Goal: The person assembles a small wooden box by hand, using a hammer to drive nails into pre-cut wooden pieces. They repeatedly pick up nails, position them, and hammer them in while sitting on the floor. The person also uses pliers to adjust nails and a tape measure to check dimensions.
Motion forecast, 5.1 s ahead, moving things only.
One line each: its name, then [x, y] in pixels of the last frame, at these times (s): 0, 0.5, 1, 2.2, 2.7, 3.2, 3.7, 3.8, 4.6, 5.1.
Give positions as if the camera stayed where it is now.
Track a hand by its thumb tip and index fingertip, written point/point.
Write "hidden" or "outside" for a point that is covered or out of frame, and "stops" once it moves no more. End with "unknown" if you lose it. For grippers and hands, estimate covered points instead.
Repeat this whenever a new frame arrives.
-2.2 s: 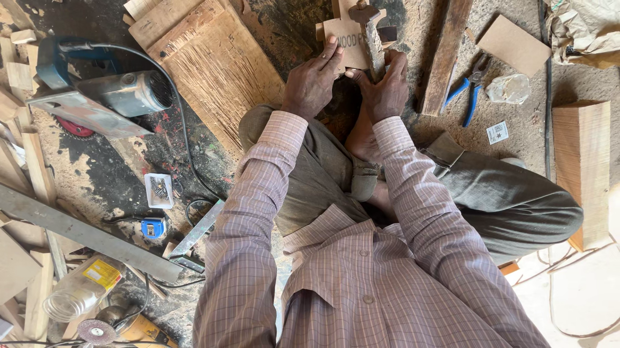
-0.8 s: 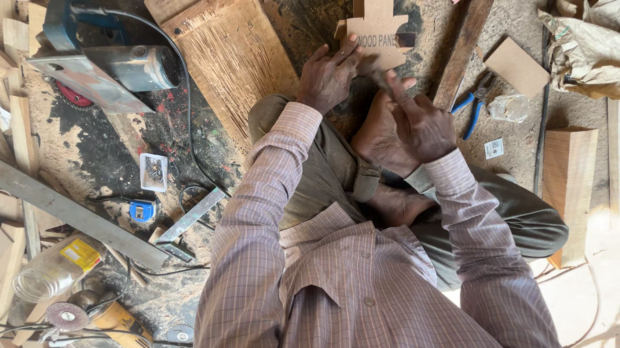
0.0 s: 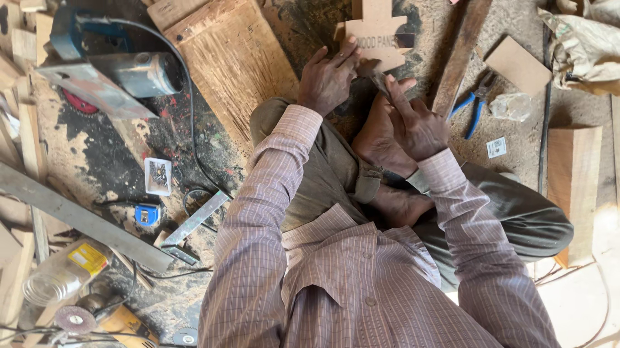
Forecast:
hammer with wooden handle: [381, 81] [378, 85] [386, 82] [385, 46] [370, 49] [389, 44] [387, 36] [395, 28] [404, 15] [400, 11]
small wooden box printed WOOD PANEL: [375, 34] [374, 33] [374, 33] [371, 30] [377, 26] [373, 27] [360, 13] stops
left hand: [351, 74]/[358, 49] [350, 73]/[356, 49] [349, 73]/[355, 49] [349, 73]/[357, 49] [348, 72]/[356, 52] [353, 66]/[360, 45] [319, 93]/[315, 73] [265, 123]/[255, 111] [165, 148]/[166, 145] [164, 143]/[163, 138]
right hand: [389, 109]/[395, 80] [384, 110]/[391, 80] [387, 108]/[395, 79] [357, 79]/[371, 57] [351, 77]/[366, 58] [362, 67]/[382, 55] [366, 59]/[409, 46] [371, 51]/[413, 33] [375, 38]/[400, 26] [372, 38]/[395, 26]

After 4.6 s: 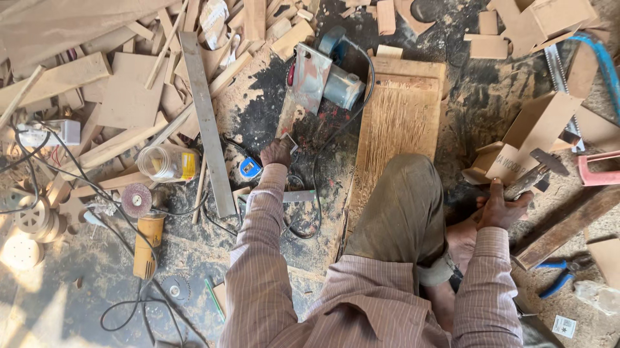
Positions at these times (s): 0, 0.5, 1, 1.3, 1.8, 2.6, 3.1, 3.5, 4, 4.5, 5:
hammer with wooden handle: [531, 177] [528, 173] [523, 171] [516, 174] [516, 171] [522, 168] [525, 166] [523, 163] [522, 161] [521, 168] [520, 171]
left hand: [285, 142]/[286, 141] [288, 139]/[288, 135] [287, 135]/[282, 134] [288, 143]/[289, 134] [283, 143]/[282, 141] [285, 136]/[283, 133] [293, 139]/[292, 130] [320, 132]/[324, 132] [401, 151]/[408, 148] [471, 159]/[476, 159] [476, 161]/[481, 158]
right hand: [497, 178]/[521, 182] [494, 175]/[515, 180] [490, 174]/[506, 180] [488, 172]/[515, 179] [486, 173]/[504, 180] [491, 169]/[506, 177] [492, 168]/[509, 175] [491, 164]/[509, 172] [490, 162]/[510, 169] [495, 166]/[522, 170] [491, 169]/[518, 175]

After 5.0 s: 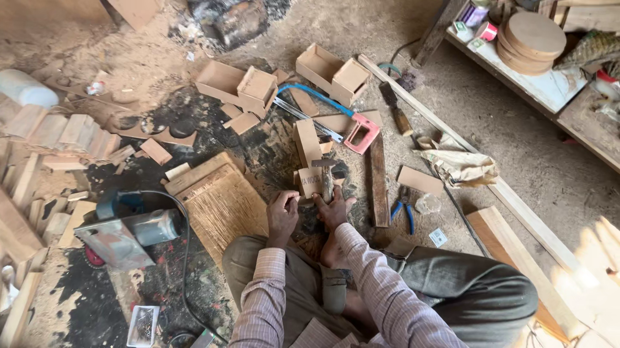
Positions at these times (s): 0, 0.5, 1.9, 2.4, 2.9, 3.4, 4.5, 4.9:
hammer with wooden handle: [326, 178] [330, 183] [330, 201] [330, 197] [334, 208] stops
small wooden box printed WOOD PANEL: [312, 167] [312, 167] [314, 195] [313, 191] [316, 187] [316, 185] stops
left hand: [296, 195]/[297, 192] [296, 199]/[292, 191] [305, 203]/[298, 191] [308, 205]/[302, 199] [313, 206]/[305, 199] stops
right hand: [310, 191]/[330, 180] [314, 196]/[341, 185] [311, 202]/[332, 186] [315, 205]/[330, 194] [340, 232]/[344, 204] [340, 225]/[340, 202] stops

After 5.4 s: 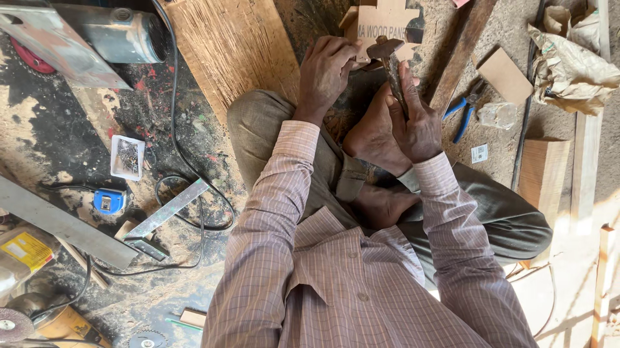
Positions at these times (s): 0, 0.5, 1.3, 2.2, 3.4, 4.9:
hammer with wooden handle: [391, 70] [394, 63] [377, 69] [377, 67] [373, 70] [429, 98]
blue-handled pliers: [468, 104] [468, 104] [468, 104] [468, 104] [468, 104] [458, 92]
small wooden box printed WOOD PANEL: [384, 25] [380, 22] [384, 24] [385, 22] [384, 21] outside
left hand: [355, 60]/[358, 45] [349, 60]/[349, 53] [350, 60]/[348, 52] [350, 59]/[349, 51] [354, 63]/[347, 52] [346, 50]/[348, 32]
right hand: [390, 98]/[410, 64] [385, 97]/[404, 64] [379, 99]/[394, 67] [379, 98]/[394, 66] [376, 99]/[392, 65] [446, 93]/[465, 100]

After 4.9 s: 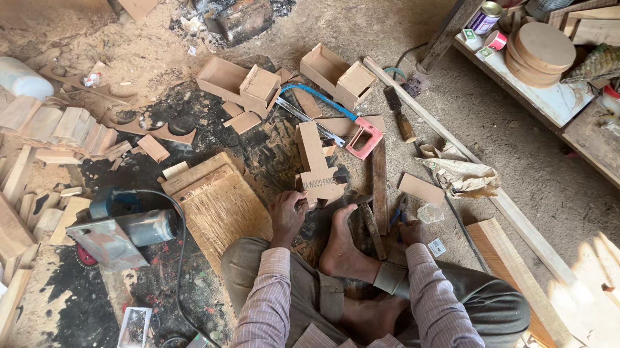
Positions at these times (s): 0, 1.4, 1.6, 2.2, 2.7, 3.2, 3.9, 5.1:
blue-handled pliers: [399, 213] [333, 217] [320, 221] [320, 222] [320, 221] [321, 212] [324, 217] [394, 221]
left hand: [306, 206]/[304, 196] [309, 214]/[306, 200] [308, 216]/[306, 202] [306, 209]/[307, 201] [307, 210]/[307, 199] [309, 210]/[309, 198] [314, 205]/[312, 183] [320, 207]/[320, 201]
right hand: [390, 215]/[409, 217] [338, 227]/[330, 223] [326, 229]/[319, 228] [323, 226]/[318, 232] [323, 227]/[317, 231] [327, 214]/[320, 221] [330, 217]/[321, 221] [390, 210]/[387, 216]

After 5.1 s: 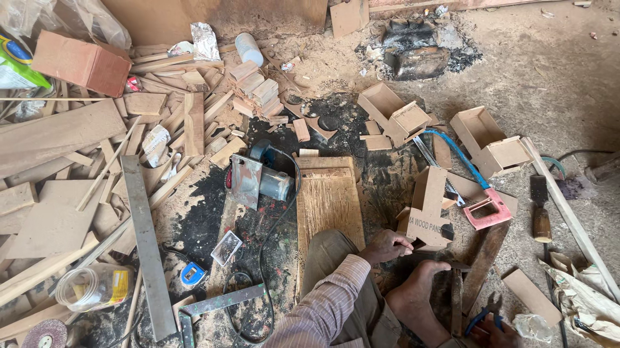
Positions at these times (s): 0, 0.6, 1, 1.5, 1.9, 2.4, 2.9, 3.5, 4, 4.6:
hammer with wooden handle: [456, 292] [456, 292] [456, 292] [457, 289] [479, 296] [482, 299] [491, 301] outside [492, 289] [480, 300]
left hand: [415, 251]/[418, 247] [412, 247]/[414, 244] [375, 262]/[373, 259] [353, 261]/[354, 256] [349, 255]/[351, 253] [302, 249]/[300, 243] [280, 264]/[277, 258] [279, 272]/[275, 267] [280, 273]/[279, 270] [286, 275]/[285, 270]
right hand: [485, 300]/[478, 305] [470, 295]/[493, 296] [451, 282]/[468, 289] [444, 283]/[447, 292] [460, 296]/[460, 297] [463, 299]/[466, 307] [472, 306]/[473, 318] outside [475, 283]/[473, 287] [465, 291]/[465, 303]

